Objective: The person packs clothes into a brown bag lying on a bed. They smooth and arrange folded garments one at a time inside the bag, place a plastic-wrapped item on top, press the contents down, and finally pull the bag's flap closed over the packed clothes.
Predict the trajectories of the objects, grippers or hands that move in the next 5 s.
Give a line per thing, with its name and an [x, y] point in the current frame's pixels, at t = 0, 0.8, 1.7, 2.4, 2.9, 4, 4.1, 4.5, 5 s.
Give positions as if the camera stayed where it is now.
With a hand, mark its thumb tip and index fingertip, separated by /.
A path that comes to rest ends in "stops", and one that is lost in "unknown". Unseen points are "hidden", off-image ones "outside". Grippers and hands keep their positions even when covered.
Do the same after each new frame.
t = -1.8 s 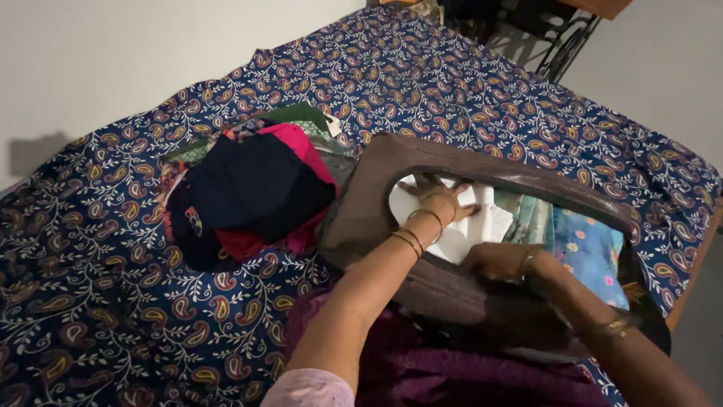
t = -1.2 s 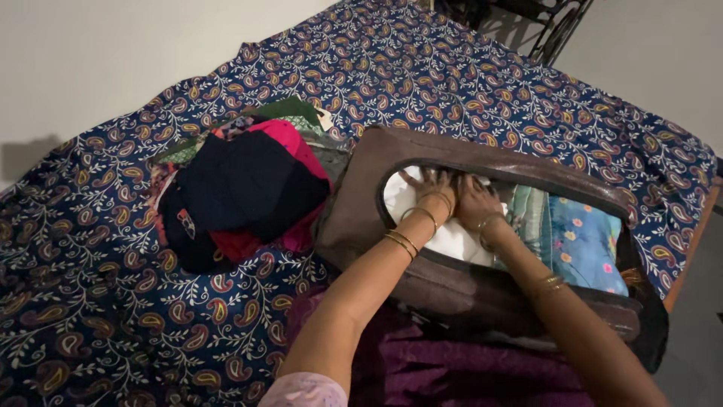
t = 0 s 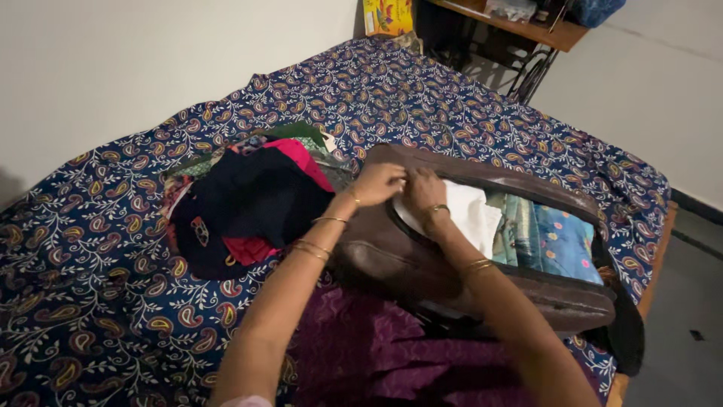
folded plain navy garment: [262, 194] [262, 194] [264, 170] [309, 137] [366, 110] [515, 169] [533, 179] [608, 201] [651, 243]
left hand: [400, 184]/[401, 177] [305, 242]/[301, 210] [289, 167]/[279, 160] [275, 95]/[275, 105] [278, 66]/[302, 68] [369, 127]/[400, 119] [385, 129]/[414, 123] [450, 135]/[476, 138] [543, 172]/[552, 174]
right hand: [406, 185]/[409, 177] [322, 209]/[310, 194] [323, 194]/[328, 162] [337, 171]/[315, 173] [396, 153]/[359, 137] [556, 169]/[519, 142] [569, 174]/[532, 147] [646, 192]/[605, 164] [712, 232]/[660, 211]

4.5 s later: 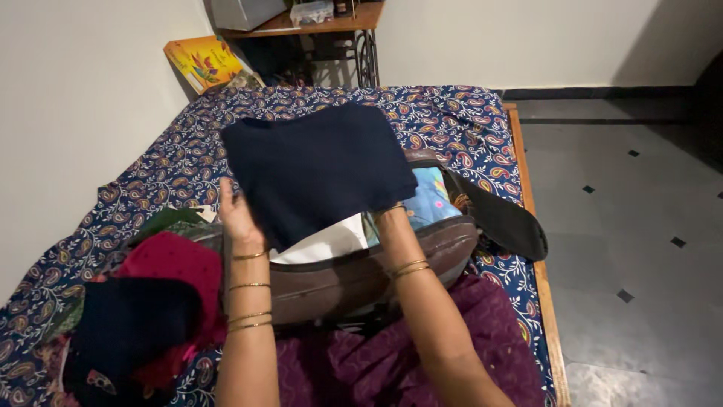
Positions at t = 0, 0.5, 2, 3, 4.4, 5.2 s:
folded plain navy garment: [319, 172] [386, 176] [387, 197] [386, 209] [390, 205] [393, 200]
left hand: [220, 178]/[251, 164] [310, 162]/[324, 157] [378, 189]/[362, 170] [375, 186]/[358, 174] [379, 243]/[372, 182] [365, 241]/[377, 190]
right hand: [384, 134]/[346, 130] [454, 130]/[420, 135] [391, 194]/[387, 172] [388, 197]/[382, 177] [439, 209]/[389, 182] [457, 202]/[401, 182]

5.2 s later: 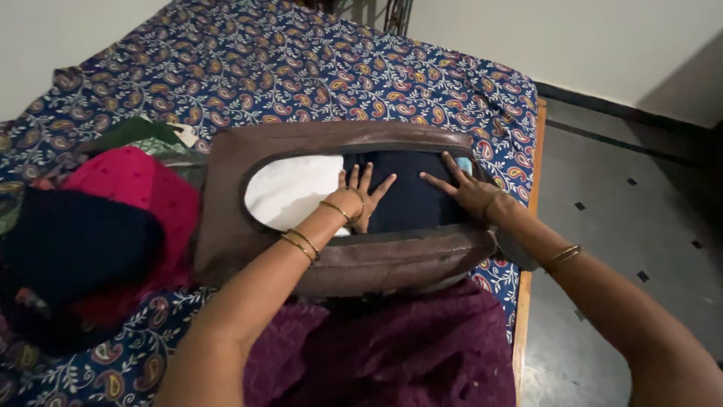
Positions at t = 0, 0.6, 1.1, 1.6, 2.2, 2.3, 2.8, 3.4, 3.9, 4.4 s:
pink garment with blue dots: [141, 192] [141, 192] [141, 192] [141, 192] [135, 190] [137, 189] [147, 188] [141, 190] [76, 173] outside
left hand: [363, 227]/[395, 176] [361, 230]/[372, 184] [290, 202]/[292, 179] [128, 224]/[121, 203] [164, 252]/[119, 220] [168, 254]/[120, 220] [179, 245]/[138, 215] [182, 223]/[172, 204] [56, 211]/[45, 197] outside
right hand: [478, 220]/[425, 177] [457, 205]/[433, 165] [319, 202]/[310, 167] [157, 227]/[159, 205] [157, 234]/[161, 217] [164, 228]/[168, 219] [183, 226]/[193, 219] [173, 210]/[186, 184] [144, 178]/[151, 160] [130, 181]/[110, 198]

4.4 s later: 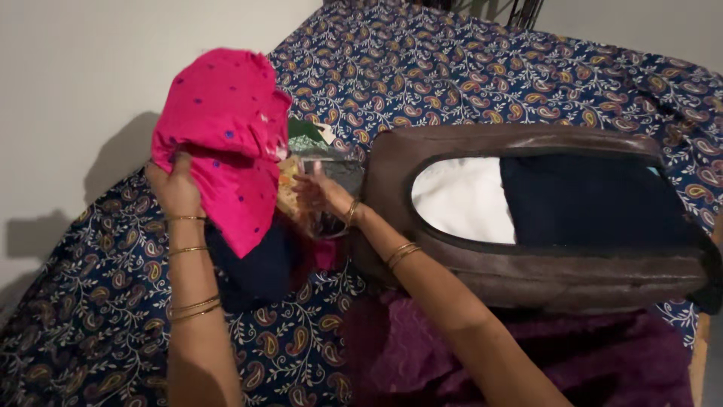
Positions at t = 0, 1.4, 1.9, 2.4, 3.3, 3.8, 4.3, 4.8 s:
pink garment with blue dots: [226, 141] [501, 153] [492, 167] [490, 174] [507, 174] [511, 197] [493, 163] [485, 175]
left hand: [186, 151]/[183, 139] [506, 208]/[521, 186] [515, 226]/[508, 191] [433, 164]/[399, 144] [417, 208]/[421, 133] [405, 215]/[405, 204] [403, 132]/[391, 140] [410, 145]/[396, 147]
right hand: [318, 163]/[294, 178] [607, 140]/[571, 140] [570, 164]/[575, 145] [573, 170]/[577, 173] [625, 224]/[621, 150] [673, 224]/[667, 191] [619, 131]/[612, 131] [583, 138]/[600, 135]

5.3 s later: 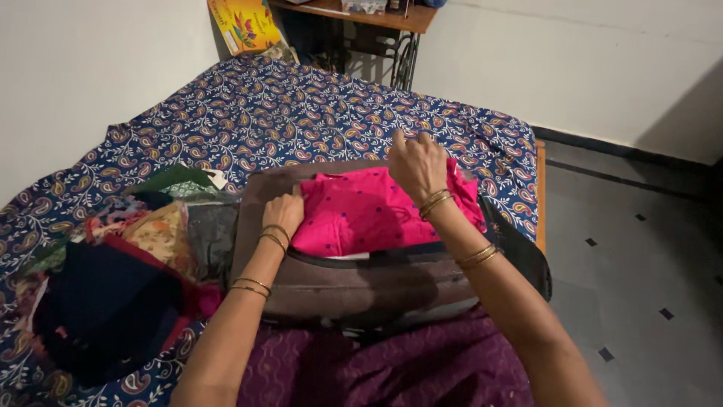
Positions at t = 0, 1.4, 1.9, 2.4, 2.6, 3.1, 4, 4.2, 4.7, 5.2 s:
pink garment with blue dots: [378, 210] [394, 215] [395, 217] [399, 215] [397, 214] [379, 210] [375, 218] [367, 218] [363, 218] [358, 223]
left hand: [298, 197]/[294, 189] [318, 204]/[308, 202] [319, 198]/[310, 201] [312, 203]/[301, 180] [310, 200]/[302, 183] [342, 194]/[315, 181] [320, 196]/[307, 190] [315, 192]/[305, 191] [331, 184]/[320, 191] [391, 189]/[364, 179]
right hand: [401, 145]/[404, 150] [337, 196]/[337, 171] [335, 205]/[336, 181] [332, 212]/[331, 189] [327, 209]/[323, 189] [321, 208]/[314, 186] [409, 208]/[416, 181] [410, 219]/[415, 188] [397, 217]/[402, 193] [401, 218]/[398, 194]

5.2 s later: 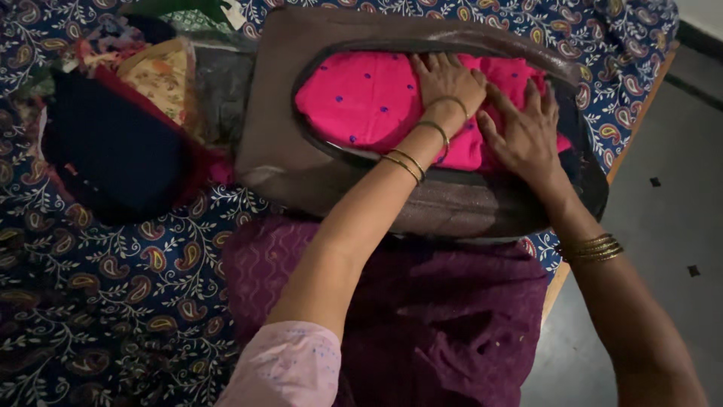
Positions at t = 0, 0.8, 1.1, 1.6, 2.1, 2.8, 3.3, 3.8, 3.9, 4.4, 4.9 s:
pink garment with blue dots: [418, 109] [407, 112] [430, 105] [440, 99] [436, 99] [425, 100] [409, 95] [424, 100] [421, 102] [415, 108] [420, 105]
left hand: [478, 70]/[445, 44] [477, 87]/[482, 61] [450, 126]/[445, 73] [364, 106]/[363, 57] [348, 49]/[348, 71] [347, 69]/[337, 60] [339, 53]/[332, 43] [435, 78]/[416, 38] [445, 76]/[424, 41] [444, 93]/[434, 54] [415, 127]/[406, 72]
right hand: [480, 119]/[489, 83] [479, 96]/[478, 82] [501, 74]/[505, 71] [380, 158]/[369, 97] [335, 113]/[316, 92] [308, 137]/[301, 125] [440, 94]/[445, 62] [457, 100]/[469, 67] [450, 104]/[458, 71] [448, 96]/[460, 63] [457, 123]/[479, 82]

